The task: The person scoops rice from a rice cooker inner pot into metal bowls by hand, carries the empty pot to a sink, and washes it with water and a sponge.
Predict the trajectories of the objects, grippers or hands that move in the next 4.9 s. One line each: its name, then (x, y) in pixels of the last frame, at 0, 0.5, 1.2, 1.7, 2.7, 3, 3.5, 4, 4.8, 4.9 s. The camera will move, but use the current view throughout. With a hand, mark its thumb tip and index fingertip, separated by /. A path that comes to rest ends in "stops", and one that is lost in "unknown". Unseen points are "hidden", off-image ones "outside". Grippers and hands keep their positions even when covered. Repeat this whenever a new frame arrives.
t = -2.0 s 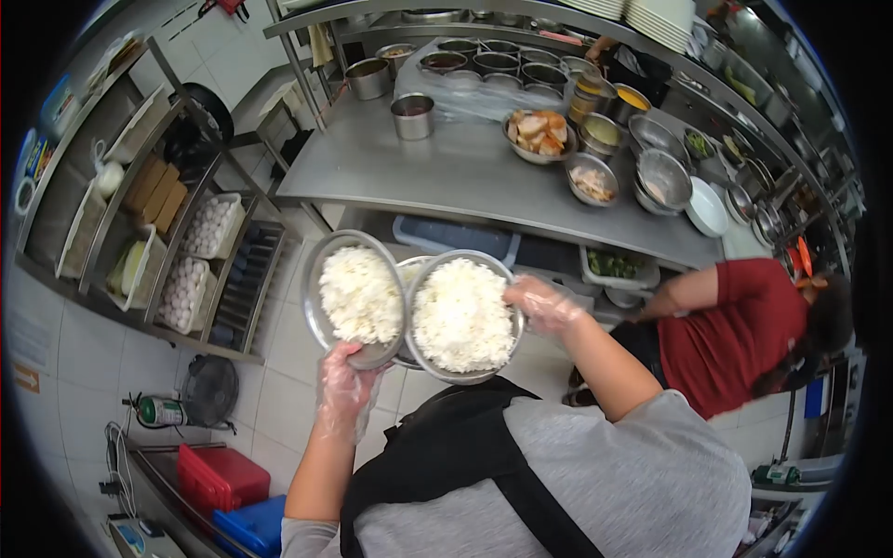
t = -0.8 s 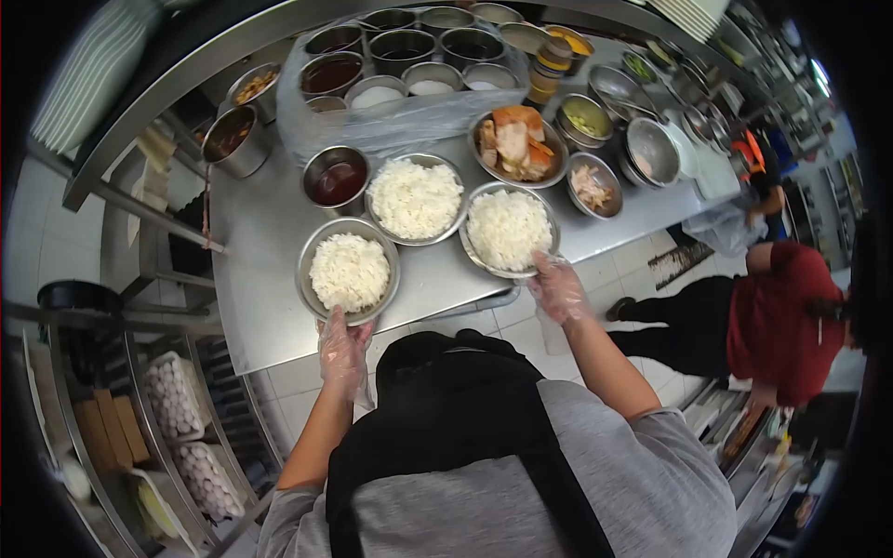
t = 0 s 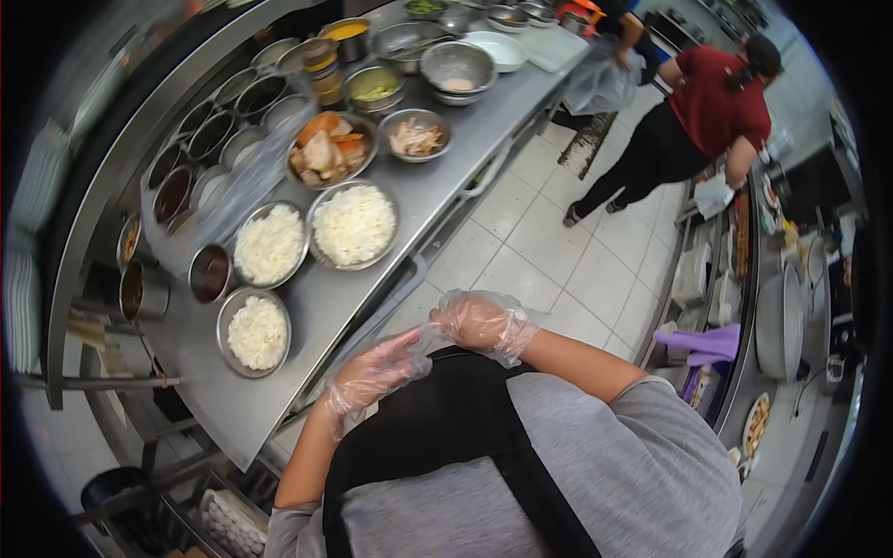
clear plastic gloves: hidden (580, 279) (566, 318) (643, 340) (742, 344) (753, 324) (759, 335) (768, 369) (757, 377) (749, 375)
left hand: (412, 370)/(418, 336) (572, 312)/(570, 297) (542, 330)/(542, 313) (650, 351)/(668, 326) (749, 331)/(746, 333) (761, 315)/(760, 317) (762, 335)/(758, 338) (767, 371)/(767, 368) (759, 378)/(758, 377) (751, 373)/(751, 373)
right hand: (442, 329)/(440, 322) (591, 299)/(581, 290) (587, 298)/(581, 316) (628, 333)/(623, 329) (751, 335)/(744, 329) (762, 328)/(756, 322) (768, 508)/(779, 510) unknown

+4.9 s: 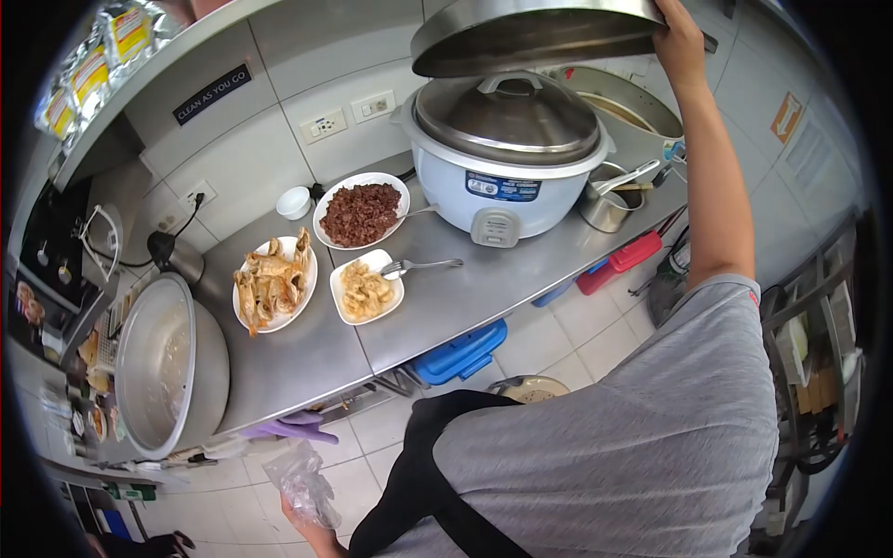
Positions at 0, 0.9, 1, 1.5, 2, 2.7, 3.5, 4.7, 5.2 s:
clear plastic gloves: (303, 484) (409, 439) (431, 400) (506, 297) (515, 290) (520, 390) outside hidden hidden
steel lid with black handle: (537, 33) (622, 42) (618, 43) (603, 51) (570, 55) (590, 68) (522, 189) hidden hidden
large rice cooker inner pot: (167, 365) (167, 365) (167, 365) (167, 365) (167, 365) (167, 365) (167, 365) (165, 426) (155, 505)
left hand: (303, 491)/(295, 479) (415, 449)/(398, 439) (442, 410)/(421, 402) (500, 277)/(485, 277) (513, 287)/(501, 285) (523, 398)/(510, 390) outside/(401, 555) (172, 501)/(170, 495) outside
right hand: (663, 12)/outside (695, 49)/(691, 32) (677, 41)/(675, 30) (621, 34)/(617, 31) (591, 31)/(589, 31) (592, 46)/(587, 33) (285, 309)/(276, 313) (149, 344)/(151, 338) (118, 449)/(115, 435)

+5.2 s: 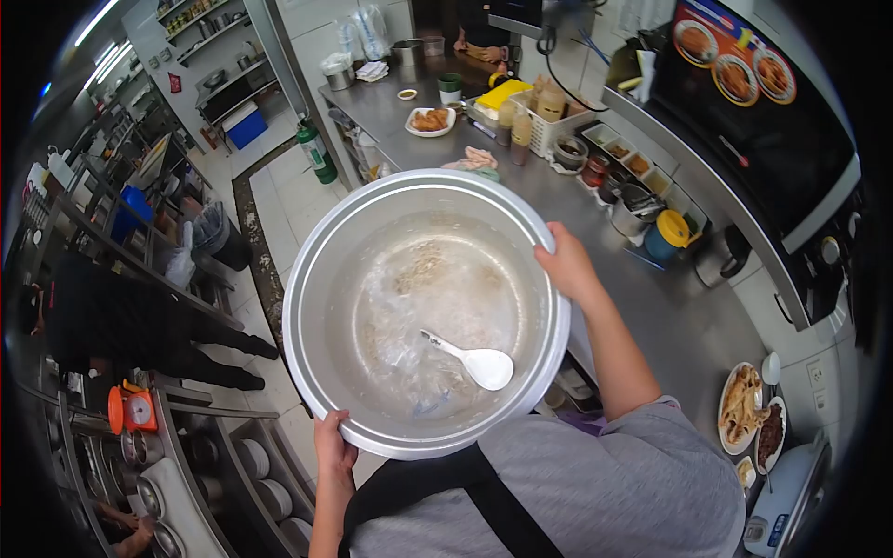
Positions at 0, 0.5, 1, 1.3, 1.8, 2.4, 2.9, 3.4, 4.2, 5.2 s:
large rice cooker inner pot: (426, 312) (322, 236) (288, 181) (277, 151) (252, 132) (214, 139) (222, 121) (227, 105) (254, 77) (267, 65)
left hand: (345, 415)/(335, 394) (267, 307)/(263, 303) (248, 233)/(243, 236) (234, 186)/(232, 188) (219, 149)/(216, 154) (195, 159)/(196, 167) (197, 134)/(196, 139) (208, 111)/(206, 115) (230, 80)/(230, 83) (247, 65)/(246, 67)
right hand: (536, 248)/(545, 229) (393, 180)/(405, 170) (331, 122)/(337, 115) (316, 103)/(322, 98) (284, 91)/(289, 89) (230, 99)/(234, 98) (240, 91)/(244, 90) (244, 77)/(247, 77) (266, 59)/(269, 59) (277, 49)/(279, 48)

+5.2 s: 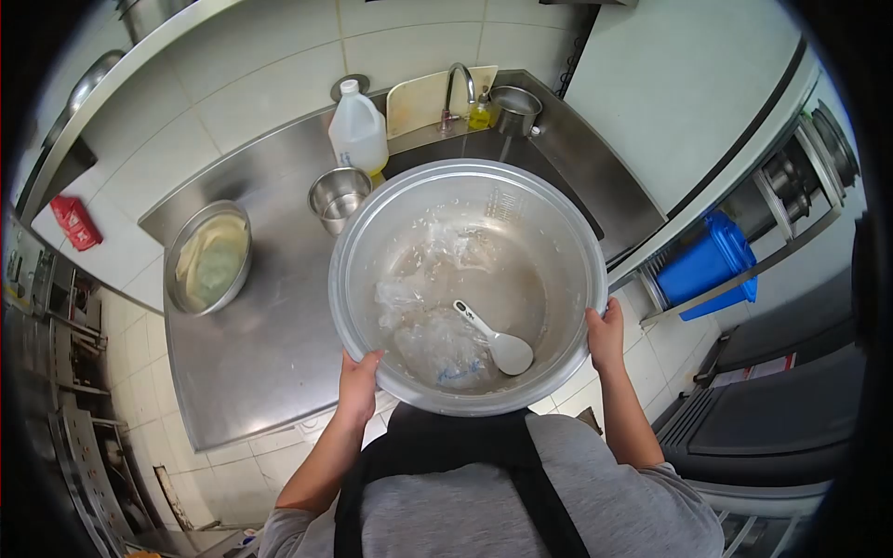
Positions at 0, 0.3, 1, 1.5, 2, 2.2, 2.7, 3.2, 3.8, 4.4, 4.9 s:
large rice cooker inner pot: (467, 286) (449, 244) (360, 292) (348, 310) (347, 316) (344, 322) (327, 331) (362, 286) (362, 286) (356, 301) (359, 302)
small steel pot with sponge: (513, 110) (513, 110) (513, 110) (518, 103) (518, 149) (487, 172) (415, 183) stops
plastic jug of dish soap: (357, 134) (357, 134) (357, 134) (357, 134) (357, 134) (357, 134) (357, 134) (412, 101) (525, 133) (503, 128) (505, 121)
white jug cap: (349, 86) (349, 86) (349, 86) (349, 86) (349, 86) (349, 86) (349, 86) (363, 77) (427, 135) (380, 263) (345, 387)
left hand: (379, 353)/(368, 332) (380, 298)/(366, 282) (360, 379)/(328, 383) (351, 394)/(322, 406) (346, 401)/(319, 413) (331, 406)/(305, 413) (280, 400)/(258, 401) (352, 209)/(340, 185) (428, 113)/(417, 125) (355, 369)/(345, 379) (357, 371)/(342, 365)
right hand: (586, 308)/(590, 297) (563, 247)/(566, 238) (433, 112)/(432, 112) (528, 106)/(520, 117) (531, 164)/(522, 167) (514, 179)/(504, 187) (415, 134)/(421, 119) (397, 83)/(399, 82) (477, 132)/(480, 117) (449, 159)/(447, 158) (450, 150)/(448, 149)

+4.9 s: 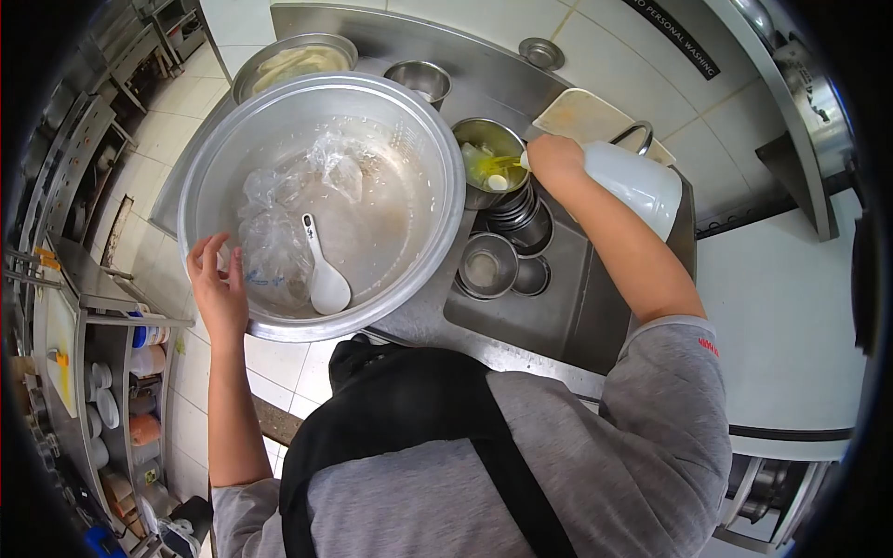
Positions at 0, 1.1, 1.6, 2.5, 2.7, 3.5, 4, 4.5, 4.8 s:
large rice cooker inner pot: (321, 206) (322, 203) (322, 198) (410, 193) (410, 193) (324, 199) (307, 202) (315, 204) (327, 202)
small steel pot with sponge: (488, 162) (488, 162) (488, 162) (491, 156) (496, 172) (561, 219) (559, 218) (564, 222) (571, 227)
plastic jug of dish soap: (624, 186) (564, 143) (480, 87) stops
white jug cap: (223, 257) (223, 249) (225, 238) (523, 31) (516, 31) (514, 31) (514, 31) hidden hidden
left hand: (235, 252)/(228, 233) (230, 257)/(218, 226) (238, 242)/(219, 219) (528, 38)/(526, 24) (523, 37)/(518, 24) (255, 246)/(244, 218) (212, 271)/(199, 248) (220, 263)/(206, 246) (217, 261)/(211, 240)
right hand: (543, 158)/(544, 158) (560, 88)/(574, 93) (549, 116)/(554, 117) (519, 165)/(526, 168) (517, 199)/(513, 185) (573, 245)/(568, 237) (569, 242)/(565, 237) (572, 247)/(569, 244) (575, 255)/(571, 252)

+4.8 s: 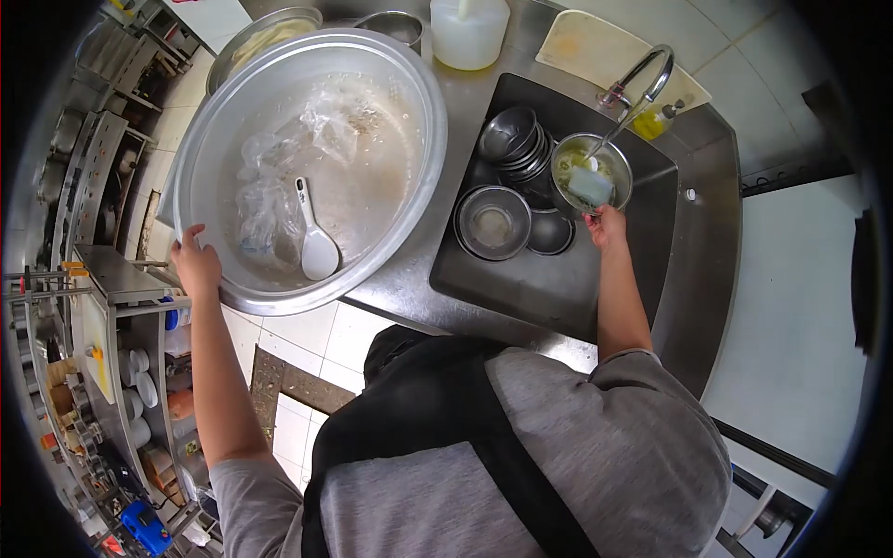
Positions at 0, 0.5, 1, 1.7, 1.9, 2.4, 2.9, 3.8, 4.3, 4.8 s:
small steel pot with sponge: (590, 174) (598, 173) (599, 174) (596, 173) (595, 173) (593, 175) (594, 171) (583, 146) (587, 148) (592, 159)
right hand: (597, 207)/(593, 204) (601, 207)/(601, 197) (601, 208)/(599, 201) (598, 206)/(596, 199) (598, 205)/(595, 200) (596, 207)/(594, 201) (597, 203)/(595, 198) (591, 177)/(591, 174) (593, 180)/(593, 177) (600, 191)/(599, 187)

